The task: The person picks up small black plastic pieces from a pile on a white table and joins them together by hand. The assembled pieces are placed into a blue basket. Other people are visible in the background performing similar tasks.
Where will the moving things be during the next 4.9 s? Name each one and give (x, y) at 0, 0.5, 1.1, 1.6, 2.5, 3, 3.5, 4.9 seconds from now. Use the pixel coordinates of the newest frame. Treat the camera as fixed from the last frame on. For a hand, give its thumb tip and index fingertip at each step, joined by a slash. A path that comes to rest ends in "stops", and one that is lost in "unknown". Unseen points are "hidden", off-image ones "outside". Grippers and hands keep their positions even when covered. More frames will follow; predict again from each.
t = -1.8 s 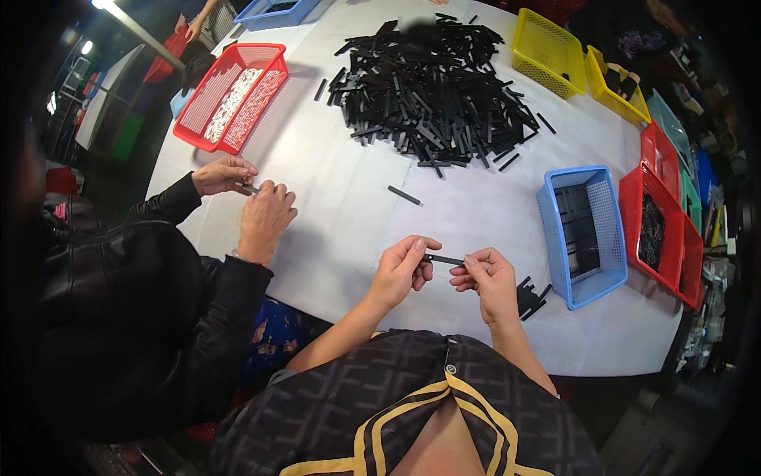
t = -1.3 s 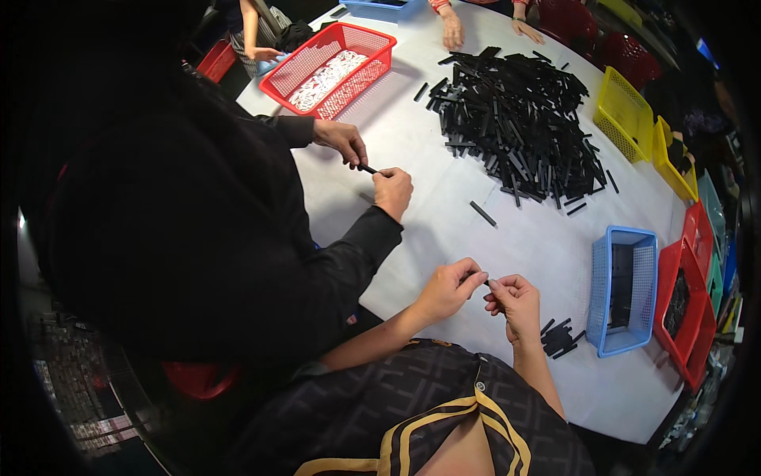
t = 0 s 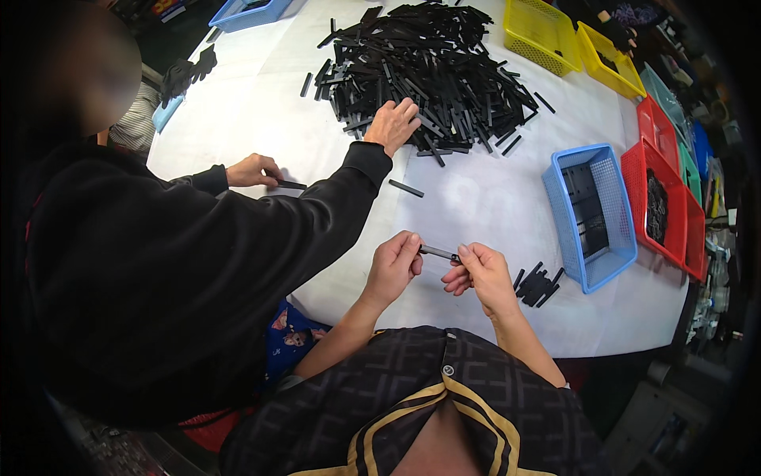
black plastic strip: (439, 252) (442, 255) (463, 253) (464, 255) (466, 254) (464, 254) (461, 258) (467, 249)
left hand: (414, 235)/(424, 249) (422, 244)/(427, 255) (441, 256)/(441, 272) (448, 263)/(447, 278) (457, 274)/(448, 276) (456, 274)/(443, 269) (456, 271)/(446, 273) (450, 261)/(454, 279)
right hand: (463, 246)/(456, 264) (464, 247)/(457, 262) (489, 235)/(470, 251) (484, 234)/(469, 251) (486, 235)/(468, 246) (486, 235)/(469, 241) (474, 237)/(468, 247) (500, 228)/(489, 238)

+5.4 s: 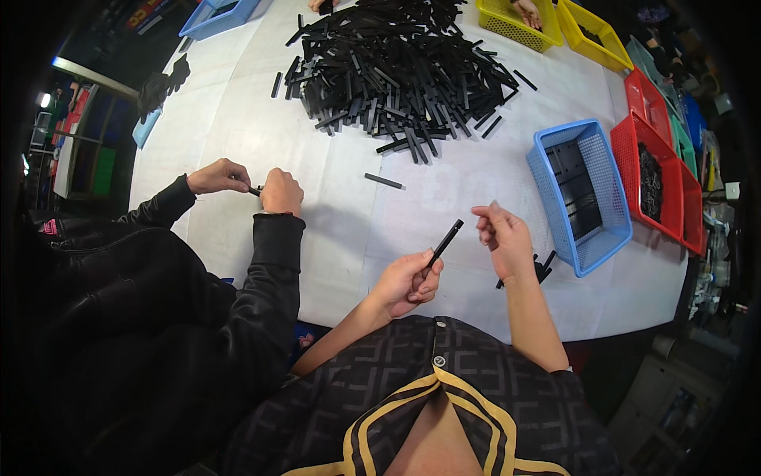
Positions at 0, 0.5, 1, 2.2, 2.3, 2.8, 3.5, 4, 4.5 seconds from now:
black plastic strip: (445, 243) (448, 240) (459, 233) (425, 210) (420, 217) (421, 205) (423, 210) stops
left hand: (428, 251)/(437, 271) (431, 245)/(444, 267) (431, 248)/(444, 265) (420, 228)/(424, 242) (419, 230)/(424, 243) (414, 225)/(423, 240) (422, 228)/(428, 238) (429, 239)/(429, 238) (414, 229)/(417, 230)
right hand: (486, 208)/(476, 215) (449, 227)/(453, 240) (463, 217)/(459, 229) (430, 208)/(427, 218) (436, 199)/(432, 210) (447, 186)/(429, 201) (431, 200)/(421, 211) (440, 193)/(429, 205) (441, 201)/(431, 210)

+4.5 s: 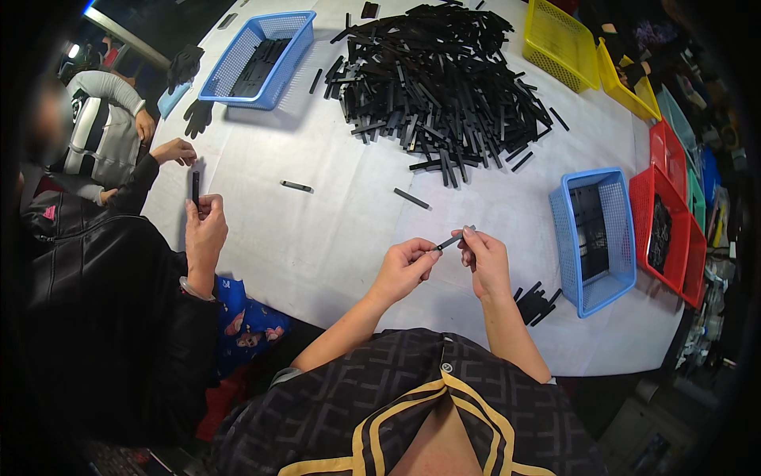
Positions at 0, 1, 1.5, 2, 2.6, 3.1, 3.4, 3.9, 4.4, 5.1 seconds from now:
black plastic strip: (452, 240) (413, 249) (366, 230) (333, 236) stops
black plastic strip: hidden hidden hidden (458, 168) (443, 241) (428, 259) (429, 261) (435, 258) (432, 264) (426, 268)
left hand: (437, 252)/(439, 253) (395, 233)/(404, 244) (373, 234)/(369, 238) (336, 240)/(326, 242) (426, 238)/(425, 236) (425, 240)/(424, 255) (426, 242)/(425, 256) (433, 258)/(435, 255) (426, 264)/(434, 260) (428, 254)/(424, 268)
right hand: (466, 229)/(455, 235) (426, 260)/(420, 269) (444, 218)/(446, 219) (458, 173)/(467, 174) (452, 244)/(443, 253) (441, 263)/(429, 275) (441, 265)/(429, 278) (436, 279)/(441, 277) (443, 281)/(438, 283) (432, 285)/(430, 294)

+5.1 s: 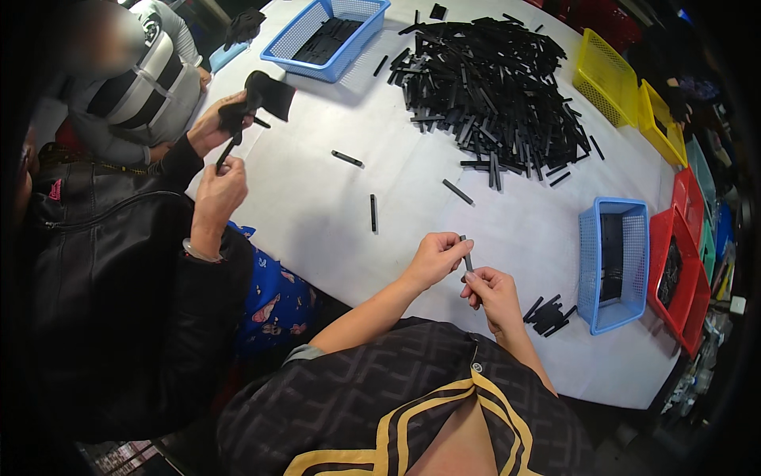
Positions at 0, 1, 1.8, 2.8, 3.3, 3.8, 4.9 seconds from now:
black plastic strip: (373, 213) (373, 213) (373, 213) (372, 211) (457, 258) (474, 258) (472, 255)
black plastic strip: (466, 256) (463, 254) (466, 272) (453, 250) (453, 266) stops
left hand: (470, 243)/(463, 256) (439, 224)/(456, 246) (466, 252)/(451, 263) (384, 223)/(365, 224) (454, 267)/(440, 264) (470, 260)/(465, 269) (453, 234)/(451, 265)
right hand: (468, 273)/(465, 282) (468, 270)/(463, 280) (452, 277)/(462, 287) (470, 249)/(481, 251) (473, 232)/(469, 247) (490, 239)/(479, 251) (499, 242)/(487, 254)

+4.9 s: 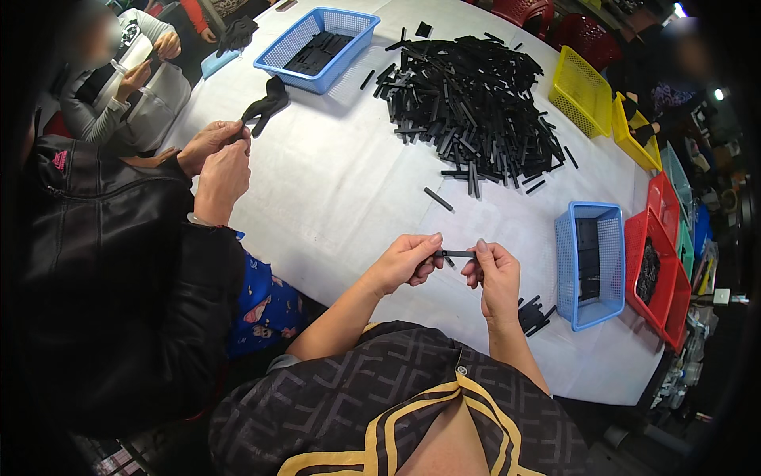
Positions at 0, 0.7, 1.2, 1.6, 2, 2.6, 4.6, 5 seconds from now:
black plastic strip: (457, 253) (442, 248) (451, 245) (448, 244) (450, 251) (456, 273) (429, 288) (438, 326)
left hand: (437, 235)/(437, 265) (445, 236)/(438, 246) (458, 235)/(446, 241) (454, 227)/(445, 242) (452, 221)/(443, 244) (460, 219)/(450, 236) (339, 228)/(334, 230) (344, 237)/(339, 239)
right hand: (481, 241)/(470, 253) (456, 263)/(448, 258) (462, 261)/(454, 255) (457, 262)/(450, 255) (453, 255)/(443, 260) (455, 242)/(448, 253) (418, 285)/(410, 287) (435, 311)/(424, 307)

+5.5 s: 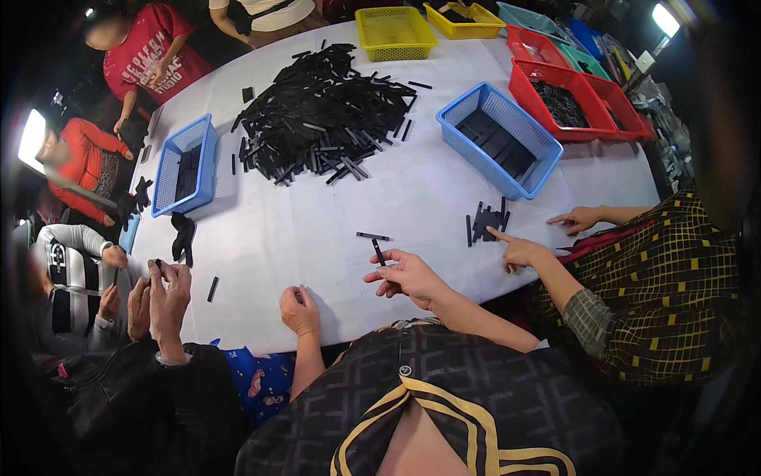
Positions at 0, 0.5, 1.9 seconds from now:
black plastic strip: (379, 255) (468, 230) (379, 258)
left hand: (302, 289)/(300, 294) (301, 281)/(299, 288) (368, 236)/(369, 245)
right hand: (382, 269)/(375, 263) (463, 231)/(459, 233) (390, 272)/(383, 280)

